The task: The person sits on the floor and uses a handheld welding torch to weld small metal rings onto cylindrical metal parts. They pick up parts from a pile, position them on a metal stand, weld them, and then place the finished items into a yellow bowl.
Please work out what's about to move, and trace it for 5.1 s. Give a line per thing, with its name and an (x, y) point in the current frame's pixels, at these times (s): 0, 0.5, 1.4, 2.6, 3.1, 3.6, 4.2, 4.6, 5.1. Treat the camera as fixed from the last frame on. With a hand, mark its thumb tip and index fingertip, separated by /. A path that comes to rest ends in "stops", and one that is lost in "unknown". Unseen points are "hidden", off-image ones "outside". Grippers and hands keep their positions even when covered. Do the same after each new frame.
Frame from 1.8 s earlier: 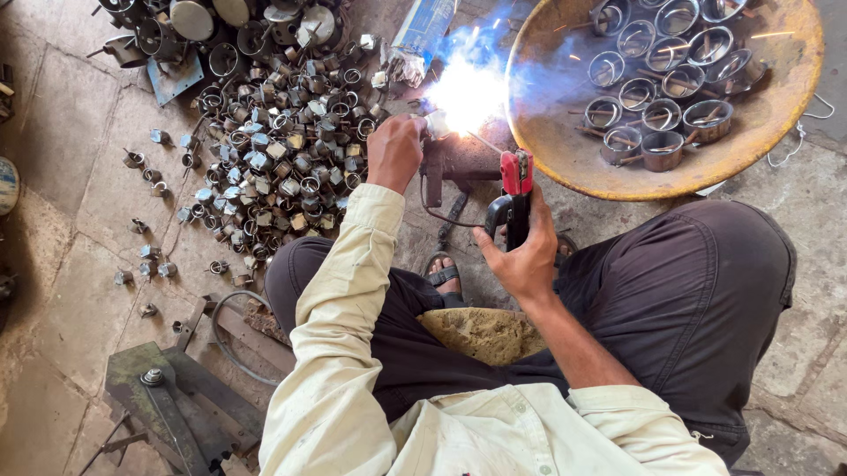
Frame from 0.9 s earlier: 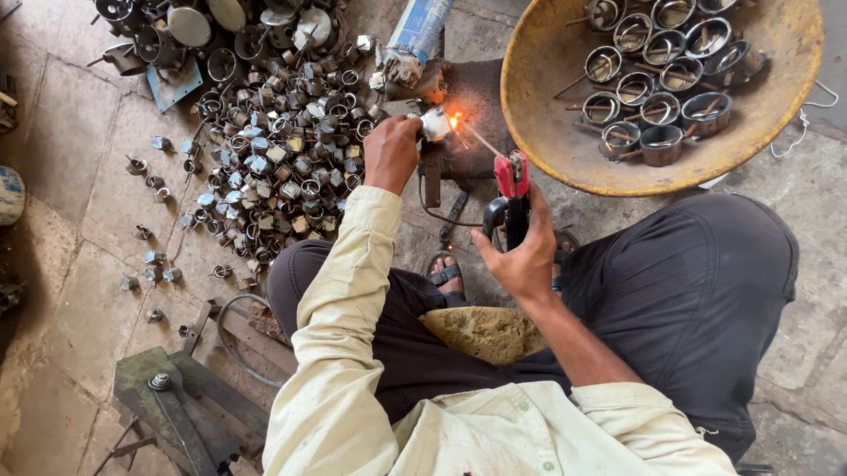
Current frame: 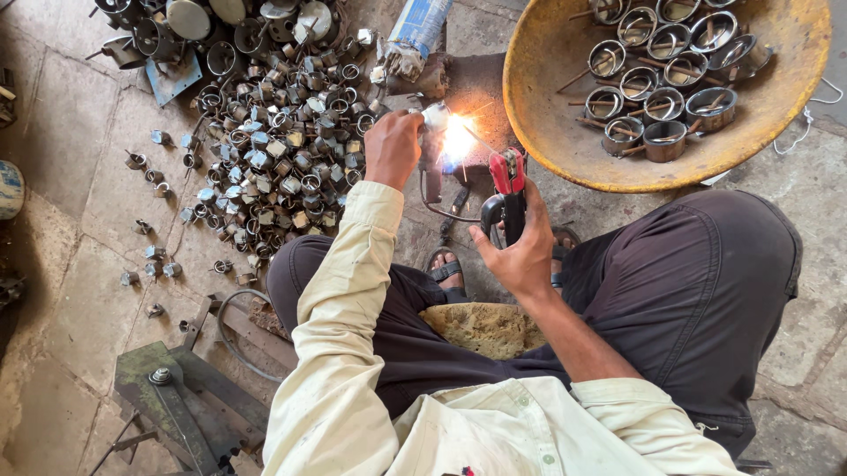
red and black welding electrode holder: (511, 197) (516, 197) (512, 196) (585, 204) (625, 194) (620, 192) (611, 198) (575, 204) (574, 196)
cylindrical metal part with rod: (434, 119) (436, 118) (438, 119) (297, 62) hidden hidden hidden hidden hidden
cylindrical metal part with rod: (623, 135) (623, 135) (623, 135) (623, 135) (623, 135) (598, 106) (471, 151) (451, 154) (448, 136)
left hand: (413, 131)/(421, 123) (412, 130)/(422, 123) (413, 131)/(421, 127) (356, 106)/(320, 68) (579, 149)/(620, 126) (579, 145)/(616, 126) (454, 167)/(465, 147) (436, 157)/(435, 160) (431, 147)/(419, 142)
right hand: (474, 228)/(526, 174) (475, 227)/(534, 174) (474, 230)/(529, 173) (533, 214)/(611, 185) (569, 196)/(662, 181) (561, 199)/(649, 179) (550, 208)/(636, 186) (521, 221)/(595, 190) (522, 217)/(593, 184)

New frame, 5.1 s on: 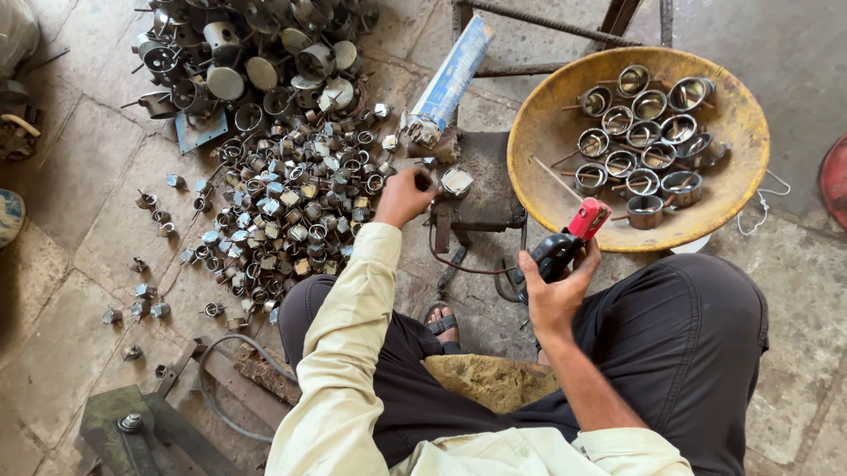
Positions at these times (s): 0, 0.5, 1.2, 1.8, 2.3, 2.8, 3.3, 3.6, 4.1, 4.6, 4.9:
red and black welding electrode holder: (568, 242) (567, 240) (565, 237) (564, 237) (592, 229) (599, 174) (553, 172) stops
cylindrical metal part with rod: (455, 182) (458, 178) (465, 174) (436, 135) (437, 141) (380, 138) (349, 136) (358, 143) (384, 154) (375, 145) (378, 139)
small metal ring: hidden hidden hidden (453, 173) (453, 173) (453, 173) (453, 173) (444, 179) (490, 181) hidden hidden
left hand: (438, 191)/(428, 186) (431, 191)/(435, 185) (472, 196)/(457, 144) (438, 144)/(434, 125) (426, 140)/(430, 120) (373, 139)/(383, 122) (354, 138)/(363, 117) (361, 140)/(371, 122) (383, 144)/(401, 135) (384, 141)/(386, 121) (387, 139)/(388, 112)
right hand: (521, 256)/(584, 233) (521, 253)/(583, 229) (519, 253)/(582, 226) (518, 254)/(580, 227) (545, 242)/(613, 222) (598, 172)/(610, 165) (549, 164)/(551, 157) (447, 194)/(443, 183) (469, 194)/(472, 183) (470, 325)/(467, 321) (486, 325)/(480, 320)

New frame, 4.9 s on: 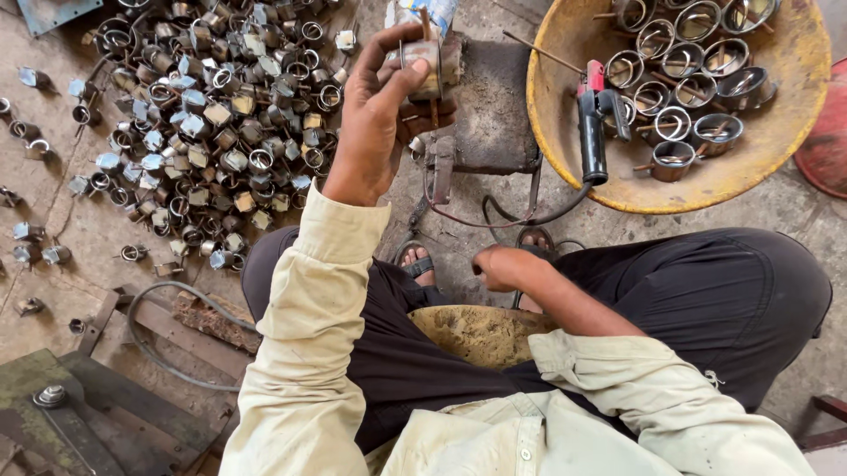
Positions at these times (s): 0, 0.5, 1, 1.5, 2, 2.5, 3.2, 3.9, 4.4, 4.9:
cylindrical metal part with rod: (426, 67) (428, 55) (478, 77) (557, 157) hidden hidden hidden (452, 318) (151, 274) (158, 208)
small metal ring: hidden hidden hidden hidden hidden hidden (582, 449) (627, 361) (294, 329) (263, 247)
left hand: (421, 68)/(417, 29) (444, 59)/(433, 30) (482, 76)/(485, 35) (559, 151)/(567, 123) (622, 284)/(633, 281) (538, 297)/(533, 295) (564, 320)/(563, 320) (458, 350)/(472, 283) (97, 288)/(126, 232) (107, 200)/(129, 151)
right hand: (489, 279)/(479, 274) (486, 279)/(482, 271) (690, 370)/(691, 369) (567, 368)/(569, 365) (569, 423)/(574, 425) (534, 428)/(537, 432) (588, 445)/(586, 448) (653, 425)/(650, 404) (251, 378)/(285, 357) (235, 298)/(243, 282)

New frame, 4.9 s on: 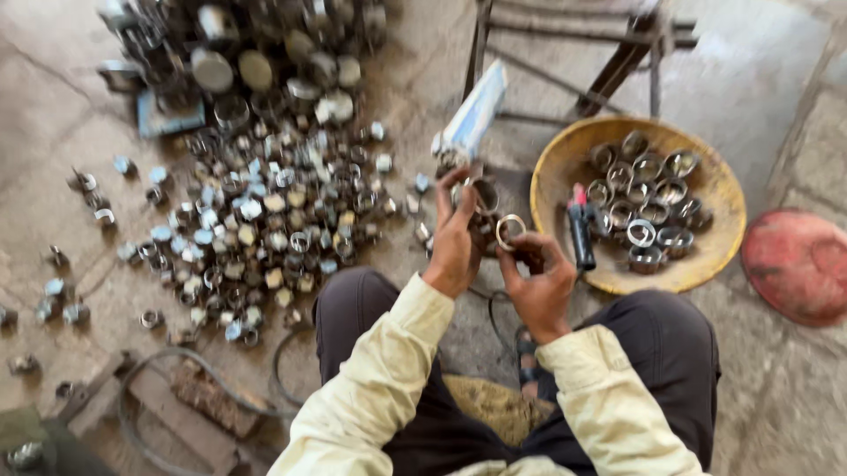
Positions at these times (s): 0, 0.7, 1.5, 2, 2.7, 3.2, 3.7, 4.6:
cylindrical metal part with rod: (478, 198) (493, 208) (500, 200) (513, 207) (489, 196) (491, 192) (499, 196) (464, 192)
small metal ring: (511, 231) (551, 211) (520, 217) (555, 202) (492, 194) (494, 189) (501, 195) hidden
left hand: (466, 188)/(466, 170) (485, 198)/(480, 176) (515, 207)/(496, 173) (506, 197)/(511, 185) (490, 195)/(481, 176) (475, 188)/(486, 166) (481, 191)/(494, 171) (467, 217)/(481, 194)
right hand: (499, 254)/(514, 242) (550, 231)/(549, 227) (513, 237)/(516, 214) (561, 218)/(567, 212) (523, 234)/(539, 203) (513, 239)/(510, 230) (518, 242)/(513, 236) (573, 213)/(612, 210)

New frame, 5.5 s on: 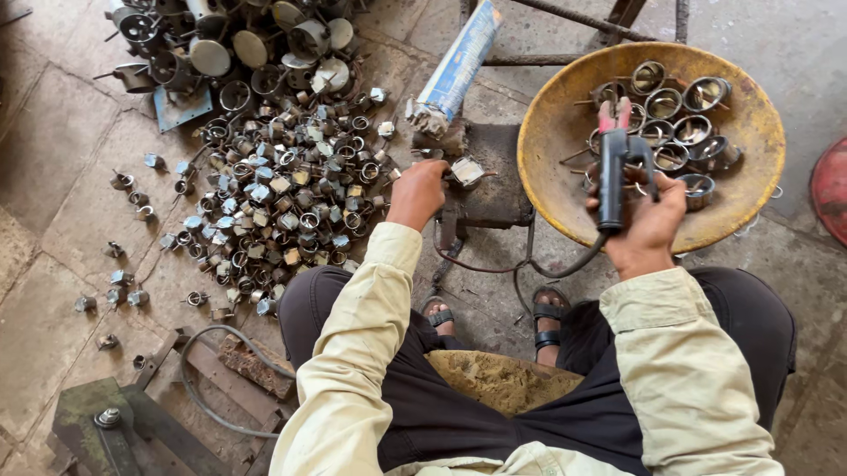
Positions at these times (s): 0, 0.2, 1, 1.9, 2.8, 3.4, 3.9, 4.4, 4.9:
red and black welding electrode holder: (613, 165) (594, 184) (554, 240) (543, 233) (541, 234) (538, 234) stops
left hand: (434, 182)/(445, 164) (433, 177)/(446, 164) (438, 183)/(441, 174) (432, 179)/(441, 165) (437, 182)/(443, 170) stops
right hand: (657, 174)/(616, 165) (628, 180)/(592, 171) (508, 269)/(571, 234) (499, 266)/(556, 229) (496, 269)/(551, 233) (495, 269)/(548, 232) (495, 271)/(550, 234) (495, 270)/(548, 232) (493, 269)/(544, 230)

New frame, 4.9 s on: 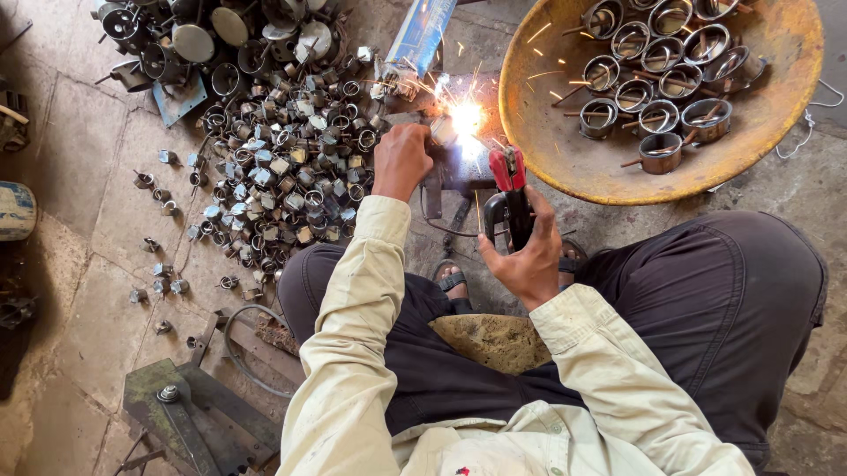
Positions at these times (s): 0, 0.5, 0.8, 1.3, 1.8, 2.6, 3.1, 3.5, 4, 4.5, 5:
red and black welding electrode holder: (512, 198) (512, 197) (512, 197) (514, 197) (512, 196) (517, 198) (516, 196) (540, 186) (541, 179) (567, 178) (721, 189)
cylindrical metal part with rod: (443, 131) (443, 130) (443, 129) (444, 131) (444, 130) (445, 131) (446, 129) (443, 130) (435, 131) (338, 122) hidden
left hand: (423, 151)/(427, 141) (422, 152)/(426, 142) (423, 152)/(428, 138) (423, 152)/(428, 137) (421, 152)/(426, 144) (423, 153)/(429, 134) (424, 152)/(427, 142) (418, 146)/(426, 130) (419, 155)/(410, 138) (335, 146)/(313, 122) (561, 168)/(591, 128)
right hand: (484, 237)/(530, 189) (482, 236)/(531, 191) (483, 236)/(530, 191) (482, 235)/(534, 190) (481, 235)/(530, 189) (484, 235)/(536, 189) (481, 233)/(532, 188) (498, 220)/(563, 179) (501, 207)/(567, 174) (528, 203)/(599, 167) (667, 201)/(759, 183)

